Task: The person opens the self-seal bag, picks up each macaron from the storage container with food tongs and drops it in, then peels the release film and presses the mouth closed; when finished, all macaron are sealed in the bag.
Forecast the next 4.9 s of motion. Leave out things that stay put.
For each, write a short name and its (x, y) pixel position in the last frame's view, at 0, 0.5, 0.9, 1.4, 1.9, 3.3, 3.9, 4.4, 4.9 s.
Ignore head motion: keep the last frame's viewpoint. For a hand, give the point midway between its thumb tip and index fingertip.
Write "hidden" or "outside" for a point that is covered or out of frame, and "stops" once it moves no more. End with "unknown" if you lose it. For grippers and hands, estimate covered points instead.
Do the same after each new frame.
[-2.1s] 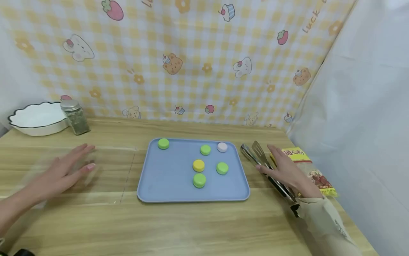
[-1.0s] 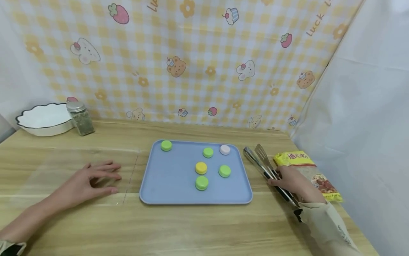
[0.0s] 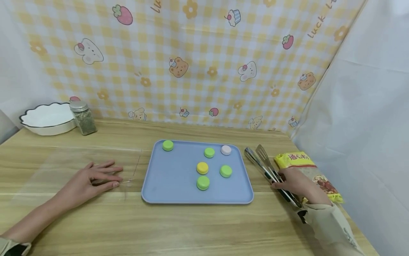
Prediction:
metal food tongs: (274, 176) (274, 176) (274, 176) (274, 176) (274, 176) (226, 138) (191, 148) (190, 149) (170, 154)
green macaron: (168, 146) (168, 146) (168, 146) (168, 146) (168, 146) (168, 146) (168, 146) (167, 146) (143, 151)
left hand: (115, 185) (114, 181) (112, 182) (110, 179) (110, 182) (105, 172) (104, 170) (103, 167) (101, 167)
right hand: (274, 186) (275, 187) (275, 187) (275, 187) (275, 188) (235, 149) (201, 152) (198, 152) (185, 157)

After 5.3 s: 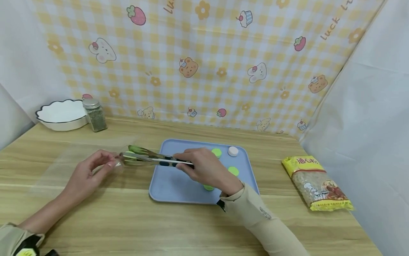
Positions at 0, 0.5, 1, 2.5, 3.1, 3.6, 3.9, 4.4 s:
clear self-seal plastic bag: (85, 168) (85, 168) (82, 167) (91, 159) (87, 162) (86, 161) (84, 162) (83, 165)
metal food tongs: (156, 159) (150, 168) (149, 168) (146, 171) (144, 170) (135, 171) (133, 171) (134, 167)
green macaron: (128, 156) (126, 165) (127, 167) (121, 167) (118, 166) (111, 168) (110, 170) (109, 163)
left hand: (110, 163) (109, 163) (103, 159) (105, 158) (109, 162) (110, 161) (111, 159) (100, 153)
right hand: (172, 163) (163, 171) (163, 172) (156, 176) (156, 174) (152, 177) stops

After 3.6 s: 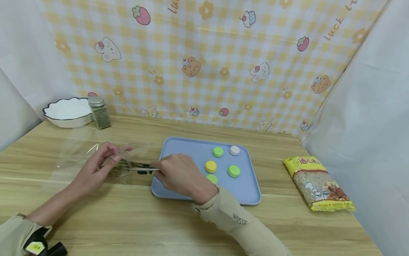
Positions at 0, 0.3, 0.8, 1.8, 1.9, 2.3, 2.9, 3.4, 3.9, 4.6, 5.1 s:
clear self-seal plastic bag: (91, 157) (89, 158) (88, 161) (92, 155) (91, 156) (84, 164) (84, 151) (84, 164) (71, 164) (84, 163) (71, 160)
metal food tongs: (138, 167) (136, 168) (137, 164) (132, 162) (134, 162) (127, 163) (122, 161) (127, 163) (118, 163) (120, 165) (112, 165)
green macaron: (115, 164) (114, 167) (113, 159) (112, 161) (113, 162) (101, 161) (101, 162) (100, 163) (98, 164) (96, 165) hidden
left hand: (114, 157) (115, 155) (104, 149) (96, 143) (94, 142) (101, 145) (105, 147) (98, 142) (93, 143) stops
right hand: (155, 174) (152, 173) (152, 172) (145, 167) (147, 167) (143, 168) (136, 167) (141, 164) (129, 167) (130, 169) (122, 165)

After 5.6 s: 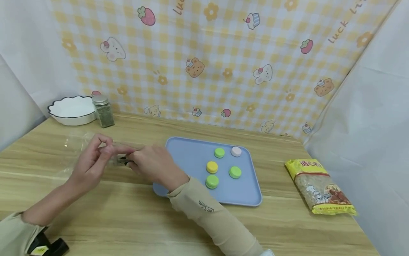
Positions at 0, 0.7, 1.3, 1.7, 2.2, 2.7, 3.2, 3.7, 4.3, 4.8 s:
clear self-seal plastic bag: (86, 156) (94, 162) (100, 164) (104, 163) stops
metal food tongs: (117, 160) (117, 163) (166, 160) (225, 147) (262, 147) (267, 152) (265, 155) (267, 151) (265, 147) (246, 143)
pale pink macaron: (236, 151) (236, 151) (236, 151) (236, 151) (236, 151) (236, 151) (237, 151) (238, 147) (233, 141) (210, 136)
left hand: (106, 148) (104, 146) (116, 151) (122, 149) (124, 151) (126, 151) (125, 151) (124, 151) (123, 150) (122, 148)
right hand: (125, 166) (128, 168) (181, 162) (237, 151) (274, 149) (279, 156) (276, 157) (280, 154) (279, 151) (262, 148)

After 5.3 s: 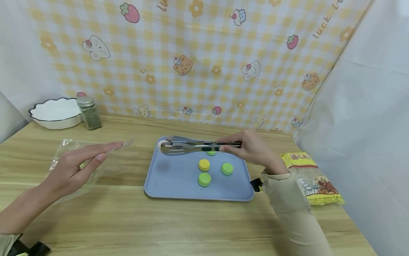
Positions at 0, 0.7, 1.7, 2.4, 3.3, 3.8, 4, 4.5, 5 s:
clear self-seal plastic bag: (88, 166) (88, 166) (86, 164) (86, 164) (84, 160) (90, 155) (91, 155) (95, 151) (99, 152)
metal food tongs: (201, 146) (169, 149) (136, 155) (120, 161) (111, 164) (111, 158) (111, 158) (126, 155) (187, 151)
green macaron: (83, 165) (84, 165) (83, 164) hidden hidden hidden hidden (86, 154) (86, 155)
pale pink macaron: (164, 145) (133, 153) hidden hidden hidden hidden hidden hidden hidden
left hand: (108, 150) (108, 150) (108, 147) (107, 149) (111, 152) (112, 148) (109, 145) (106, 142) (105, 141)
right hand: (216, 147) (183, 148) (147, 154) (127, 161) (118, 169) (121, 162) (121, 163) (139, 156) (200, 153)

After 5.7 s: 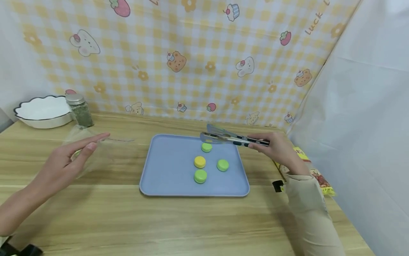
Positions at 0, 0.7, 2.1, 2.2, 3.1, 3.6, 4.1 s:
metal food tongs: (235, 139) (236, 146) (208, 137) (200, 138) (156, 146) (137, 149) (121, 144)
green macaron: (206, 147) (206, 147) (172, 137) (164, 139) (125, 150) (107, 152) hidden
right hand: (246, 141) (247, 147) (221, 139) (214, 139) (170, 145) (150, 147) (129, 144)

